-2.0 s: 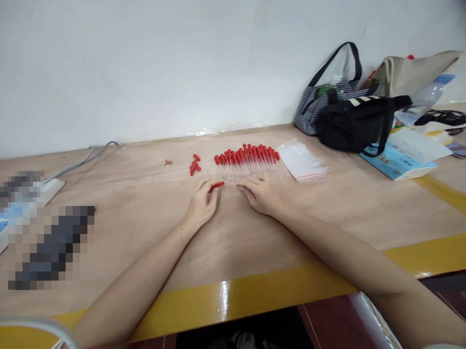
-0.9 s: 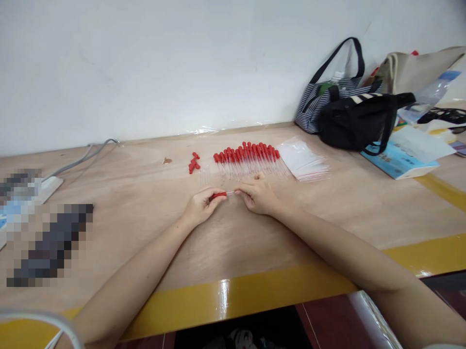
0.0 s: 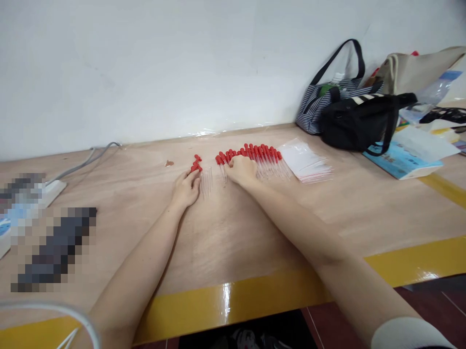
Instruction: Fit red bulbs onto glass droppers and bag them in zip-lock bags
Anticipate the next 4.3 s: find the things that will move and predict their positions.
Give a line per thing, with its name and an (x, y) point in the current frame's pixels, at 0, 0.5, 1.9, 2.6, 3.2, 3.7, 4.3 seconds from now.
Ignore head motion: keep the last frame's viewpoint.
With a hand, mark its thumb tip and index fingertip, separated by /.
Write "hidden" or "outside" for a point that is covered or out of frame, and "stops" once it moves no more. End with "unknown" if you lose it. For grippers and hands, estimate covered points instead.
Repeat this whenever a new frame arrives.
red rubber bulb: hidden hidden hidden (189, 171) (197, 177) (193, 180) (212, 191)
clear glass dropper tube: hidden hidden (234, 176) (242, 176) (242, 176) (242, 178) (229, 189)
left hand: (199, 179)/(201, 172) (195, 175)/(194, 167) (194, 160)/(197, 160) (199, 168)/(196, 168) (209, 175)/(205, 178) (203, 181)/(199, 178) (216, 194)/(217, 183)
right hand: (229, 165)/(231, 170) (221, 166)/(229, 170) (236, 181)/(239, 185) (247, 186)/(251, 189) (246, 186)/(250, 190) (247, 184)/(246, 183) (241, 192)/(235, 191)

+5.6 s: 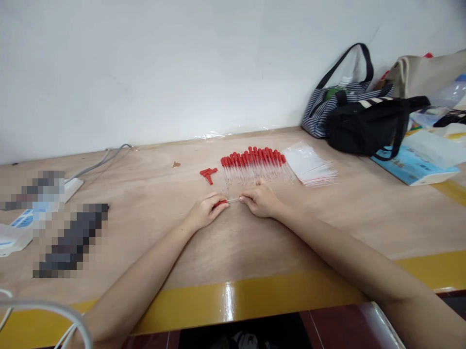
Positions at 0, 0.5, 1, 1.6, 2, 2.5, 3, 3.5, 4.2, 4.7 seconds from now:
red rubber bulb: (221, 203) (220, 199) (243, 157) hidden hidden hidden hidden hidden hidden hidden
clear glass dropper tube: (234, 200) (233, 199) (248, 167) hidden hidden hidden hidden hidden hidden hidden
red rubber bulb: (210, 180) (210, 180) (210, 180) (210, 180) (210, 180) (204, 178) (209, 192) (210, 190) (216, 193) (218, 202)
clear glass dropper tube: hidden hidden (216, 191) (216, 191) (223, 195) (233, 200) (238, 189) (236, 187) (231, 192) (232, 201)
left hand: (228, 205)/(229, 204) (226, 203)/(227, 198) (206, 187)/(203, 186) (202, 178)/(200, 182) (210, 177)/(203, 179) (209, 183)/(204, 187) (200, 193)/(211, 186) (210, 189)/(210, 190) (220, 196)/(224, 191) (224, 202)/(226, 202)
right hand: (242, 198)/(242, 203) (240, 200)/(241, 204) (247, 163)/(248, 170) (218, 176)/(222, 181) (212, 191)/(218, 192) (239, 207)/(243, 208) (248, 191)/(247, 191) (247, 191)/(240, 190) (239, 195)/(238, 196) (239, 199)/(239, 203)

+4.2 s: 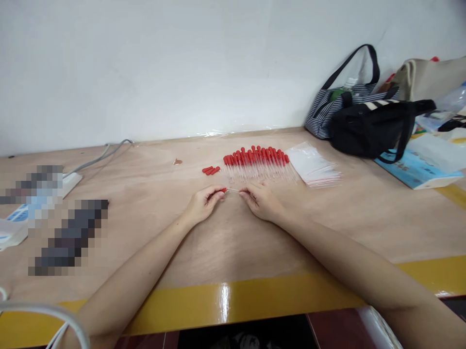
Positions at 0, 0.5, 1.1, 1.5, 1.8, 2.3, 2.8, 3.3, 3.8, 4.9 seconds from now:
red rubber bulb: (221, 191) (223, 201) (222, 204) (221, 194) (238, 161) (236, 159) hidden hidden hidden hidden
clear glass dropper tube: (234, 191) (235, 200) (235, 202) (233, 197) (245, 170) hidden hidden hidden hidden hidden
red rubber bulb: (208, 170) (208, 170) (208, 170) (208, 170) (208, 170) (208, 170) (209, 169) (210, 168) (204, 182) (218, 190)
clear glass dropper tube: hidden hidden hidden hidden hidden hidden (222, 180) (223, 180) (241, 200) (233, 192)
left hand: (223, 195)/(226, 190) (226, 201)/(228, 201) (229, 206)/(231, 206) (221, 195)/(223, 189) (207, 183)/(206, 178) (208, 183)/(206, 178) (217, 170)/(217, 166) (217, 167)/(217, 165) (206, 177)/(200, 176) (220, 191)/(224, 189)
right hand: (242, 194)/(240, 195) (242, 198)/(241, 202) (239, 200)/(241, 204) (238, 195)/(240, 199) (244, 173)/(246, 181) (233, 164)/(240, 168) (225, 185)/(232, 183) (227, 184)/(230, 188) (255, 202)/(258, 202) (238, 195)/(241, 196)

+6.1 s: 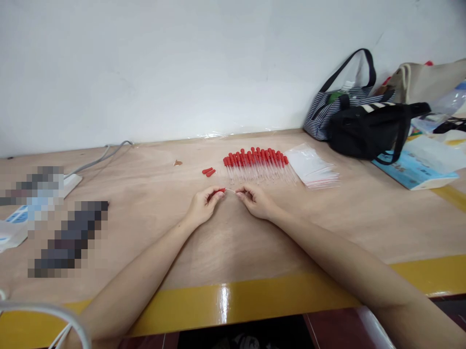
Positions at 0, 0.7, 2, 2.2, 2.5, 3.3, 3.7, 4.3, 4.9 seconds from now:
red rubber bulb: (219, 191) (222, 201) (256, 156) hidden hidden hidden hidden hidden hidden
clear glass dropper tube: (232, 192) (234, 198) (260, 165) hidden hidden hidden hidden hidden hidden
red rubber bulb: (207, 171) (207, 171) (207, 171) (207, 171) (208, 171) (203, 166) (224, 191) (222, 192) (224, 202)
clear glass dropper tube: hidden hidden hidden hidden (218, 178) (236, 179) (239, 191) (236, 194) (238, 200)
left hand: (222, 193)/(225, 191) (228, 202)/(229, 201) (208, 182)/(202, 170) (210, 178)/(210, 170) (210, 174)/(211, 173) (203, 169)/(203, 166) (223, 194)/(228, 189) (227, 195)/(228, 191) (231, 203)/(231, 207)
right hand: (239, 195)/(234, 195) (240, 197)/(237, 200) (260, 161)/(262, 162) (243, 168)/(245, 170) (217, 181)/(222, 180) (243, 187)/(240, 184) (249, 195)/(242, 194) (245, 199)/(238, 197) (247, 199)/(242, 201)

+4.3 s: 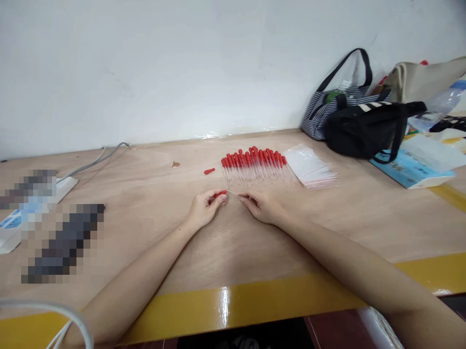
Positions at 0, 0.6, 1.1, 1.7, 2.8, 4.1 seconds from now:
red rubber bulb: (220, 194) (222, 203) (223, 204) (226, 165) (220, 166) (220, 166)
clear glass dropper tube: (234, 195) (236, 201) (236, 203) (232, 175) (224, 180) (224, 180)
red rubber bulb: (210, 171) (210, 171) (210, 171) (210, 170) (213, 172) (216, 192)
left hand: (225, 196)/(227, 193) (229, 204)/(230, 208) (231, 206)/(232, 208) (211, 170)/(212, 169) (216, 173)/(217, 172) (221, 195)/(221, 191)
right hand: (243, 200)/(237, 198) (245, 200)/(241, 202) (241, 201)/(241, 205) (234, 178)/(234, 183) (231, 188)/(233, 189) (244, 194)/(243, 195)

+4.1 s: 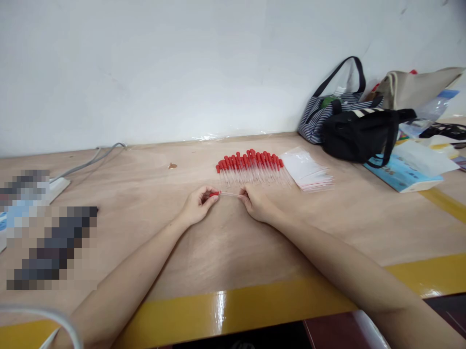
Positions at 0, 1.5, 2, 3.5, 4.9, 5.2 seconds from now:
red rubber bulb: (213, 194) (218, 205) (215, 180) (212, 170) stops
clear glass dropper tube: (231, 195) (233, 202) (226, 191) (215, 182) stops
clear zip-lock bag: (304, 169) (304, 169) (304, 169) (302, 166) (227, 205) (229, 210)
left hand: (218, 197)/(218, 194) (226, 207)/(227, 208) (222, 186)/(219, 183) (193, 167)/(194, 170) (196, 174)/(196, 166) (237, 226)/(245, 207)
right hand: (241, 196)/(240, 197) (240, 200)/(242, 205) (230, 196)/(227, 202) (298, 176)/(303, 179) (250, 225)/(247, 224) (253, 217)/(253, 216)

